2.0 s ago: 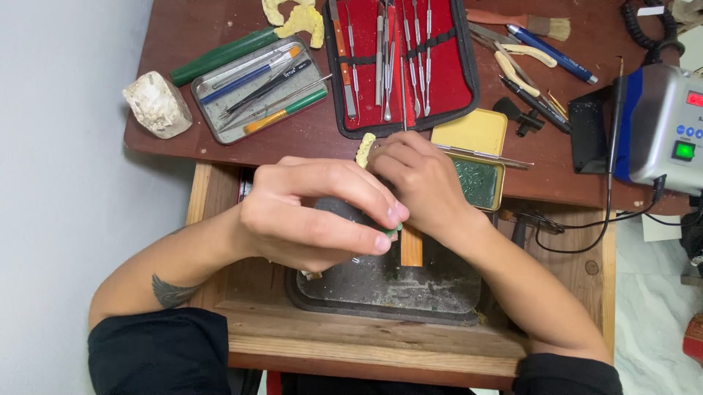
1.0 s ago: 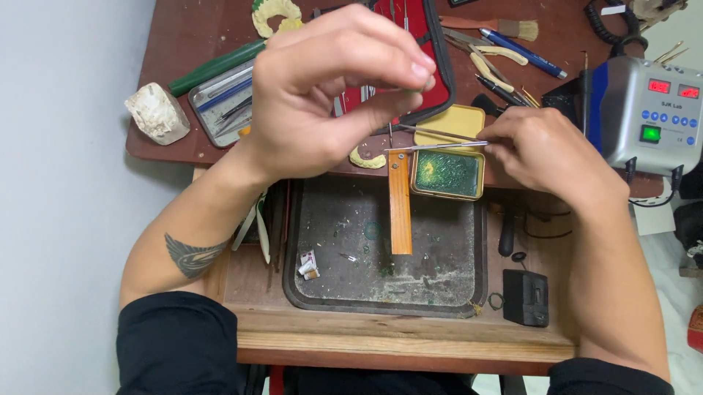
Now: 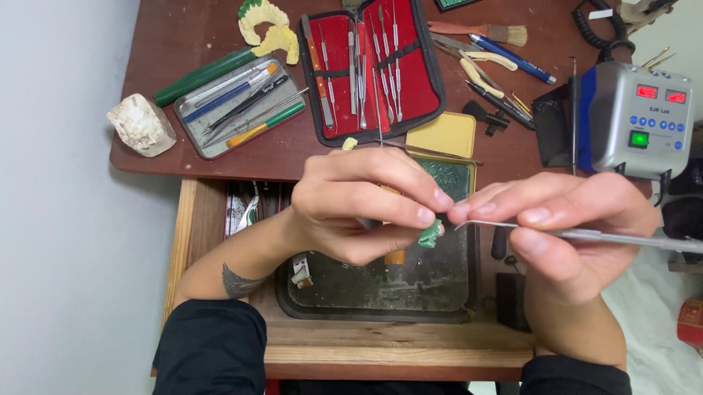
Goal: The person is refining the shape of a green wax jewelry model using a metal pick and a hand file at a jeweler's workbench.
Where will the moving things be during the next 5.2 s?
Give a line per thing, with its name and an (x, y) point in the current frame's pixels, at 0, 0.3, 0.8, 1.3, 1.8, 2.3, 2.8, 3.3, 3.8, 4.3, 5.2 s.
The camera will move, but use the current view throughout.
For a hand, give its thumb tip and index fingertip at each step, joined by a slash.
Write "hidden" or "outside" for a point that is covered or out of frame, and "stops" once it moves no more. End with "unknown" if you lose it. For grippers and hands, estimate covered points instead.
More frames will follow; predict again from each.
green wax model: (431, 234) (429, 230) (427, 227) (432, 236) (438, 236) (440, 235) (442, 237) (431, 239) (432, 252) (436, 256) (439, 254)
metal pick: (604, 237) (566, 285) (547, 288) (548, 275) (557, 275) (558, 271) (564, 273) (548, 290) (542, 299) (549, 303) (563, 285)
left hand: (434, 223)/(431, 218) (436, 222)/(439, 211) (429, 227)/(425, 220) (431, 233)/(431, 227) (433, 231)/(437, 227) (435, 232)/(440, 227) (439, 232)/(444, 227) (432, 230)/(432, 229) (430, 249)/(432, 241) (432, 253)/(434, 245) (436, 252)/(438, 245)
right hand: (523, 235)/(535, 220) (480, 254)/(502, 246) (467, 265)/(504, 266) (463, 261)/(502, 264) (472, 262)/(514, 262) (468, 257)/(507, 259) (472, 257)/(512, 262) (467, 271)/(512, 277) (446, 281)/(483, 286) (455, 283)/(490, 289) (468, 275)/(510, 275)

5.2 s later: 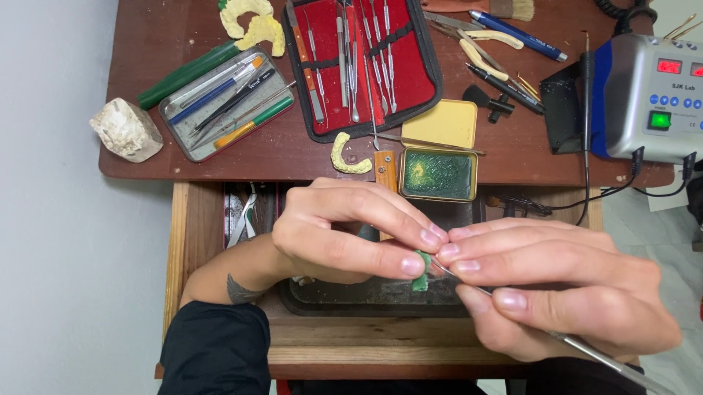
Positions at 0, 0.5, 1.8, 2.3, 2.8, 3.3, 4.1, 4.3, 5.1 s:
green wax model: (422, 273) (425, 273) (428, 270) (428, 265) (430, 269) (434, 268) (433, 271) (431, 272) (443, 252)
metal pick: (551, 331) (562, 331) (563, 330) (564, 327) (568, 325) (566, 328) (564, 331) (559, 337) (562, 330)
left hand: (419, 271)/(421, 264) (425, 272)/(425, 263) (426, 258)/(436, 249) (432, 257)/(434, 244) (438, 260)/(438, 251) (430, 255)/(434, 254) (427, 270)/(428, 263) (426, 269)/(428, 264) (429, 241)/(436, 247)
right hand: (459, 290)/(501, 298) (462, 285)/(513, 300) (446, 283)/(501, 289) (451, 276)/(503, 287) (466, 282)/(523, 295) (461, 279)/(510, 288) (461, 284)/(513, 294) (454, 287)/(508, 298) (470, 283)/(519, 292)

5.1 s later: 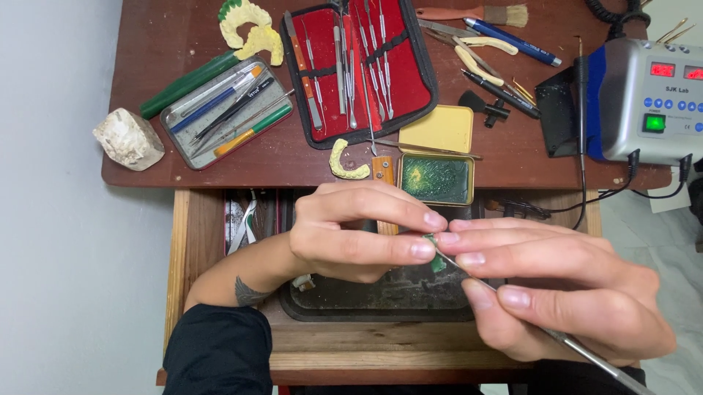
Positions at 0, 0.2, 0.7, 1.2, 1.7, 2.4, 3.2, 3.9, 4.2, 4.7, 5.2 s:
green wax model: (436, 256) (432, 253) (438, 270) (441, 272) (441, 274) (440, 274) (439, 275) (440, 275) (441, 277) (442, 279) (434, 258)
metal pick: (551, 331) (545, 331) (579, 334) (575, 340) (579, 341) (572, 347) (567, 352) (571, 355) (571, 355) (582, 349) (573, 344)
left hand: (422, 245)/(429, 251) (431, 275)/(422, 239) (431, 288)/(414, 262) (435, 292)/(418, 264) (434, 296)/(420, 266) (435, 295)/(420, 270) (438, 297)/(421, 272) (440, 299)/(422, 275) (441, 300)/(424, 276) (437, 300)/(421, 278) (426, 274)/(407, 265)
right hand: (463, 286)/(509, 294) (456, 282)/(499, 286) (449, 300)/(492, 304) (463, 309)/(493, 311) (451, 305)/(490, 309) (454, 306)/(496, 314) (473, 318)/(498, 313) (504, 322)/(473, 284) (506, 325)/(473, 286) (485, 310)/(521, 322) (483, 307)/(530, 314)

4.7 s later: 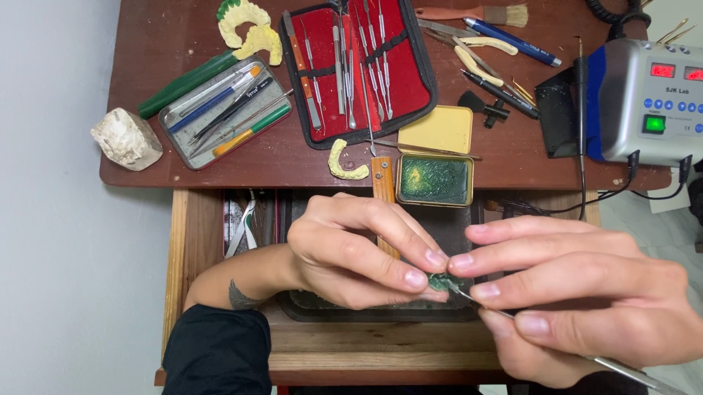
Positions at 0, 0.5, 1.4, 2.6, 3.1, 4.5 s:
green wax model: (442, 282) (434, 261) (432, 259) (429, 268) (431, 269) (429, 252)
metal pick: (582, 353) (573, 349) (553, 333) (558, 333) (561, 333) (543, 346)
left hand: (437, 303)/(420, 281) (425, 277)/(407, 269) (427, 274)/(409, 270) (426, 279)/(408, 274) (416, 278)/(409, 273) (419, 264)/(401, 263)
right hand: (484, 313)/(520, 326) (483, 310)/(530, 318) (448, 292)/(502, 298) (452, 298)/(500, 303) (461, 299)/(507, 303) (456, 290)/(498, 304)

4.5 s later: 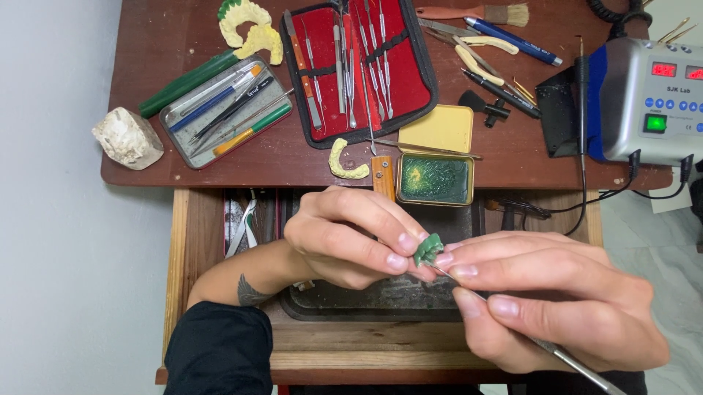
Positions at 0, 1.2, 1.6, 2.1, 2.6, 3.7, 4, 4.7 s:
green wax model: (428, 250) (424, 240) (428, 245) (431, 242) (426, 234) (409, 242) (404, 243) (376, 239)
metal pick: (543, 345) (533, 333) (550, 333) (555, 330) (551, 333) (444, 141) (427, 147) (409, 145)
left hand: (419, 262)/(401, 261) (418, 261)/(394, 257) (419, 263)/(396, 262) (437, 275)/(415, 259) (436, 261)/(413, 248) (454, 294)/(460, 291) (403, 260)/(409, 236) (367, 257)/(374, 227)
right hand: (456, 289)/(497, 302) (436, 285)/(468, 291) (458, 281)/(507, 301) (460, 280)/(512, 292) (451, 280)/(498, 291) (464, 144)/(471, 139) (453, 142)/(450, 129) (443, 149)/(443, 156)

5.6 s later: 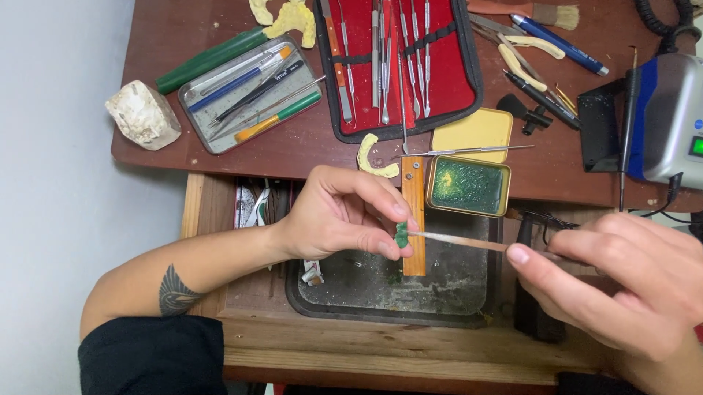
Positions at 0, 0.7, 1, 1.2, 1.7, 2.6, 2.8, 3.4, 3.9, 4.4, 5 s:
flat hand file: (483, 245) (463, 241) (458, 243) (445, 242) (438, 242) (448, 246) (454, 246) (450, 246) (446, 248) (435, 245) (448, 250)
left hand: (391, 259)/(400, 222) (392, 258)/(400, 223) (393, 265)/(402, 229) (396, 266)/(404, 231) (399, 270)/(406, 232) (397, 263)/(394, 233) (397, 266)/(395, 235) (403, 268)/(400, 241) (402, 270)/(400, 239) stops
right hand: (515, 251)/(513, 246) (506, 251)/(499, 243) (495, 246)/(496, 248) (483, 242)/(479, 245) (472, 245)/(469, 240) (477, 250)/(476, 244) (481, 245)/(484, 241) (477, 243)/(479, 239) (469, 248)/(473, 243) (459, 246)/(463, 239) (474, 253)/(474, 247)

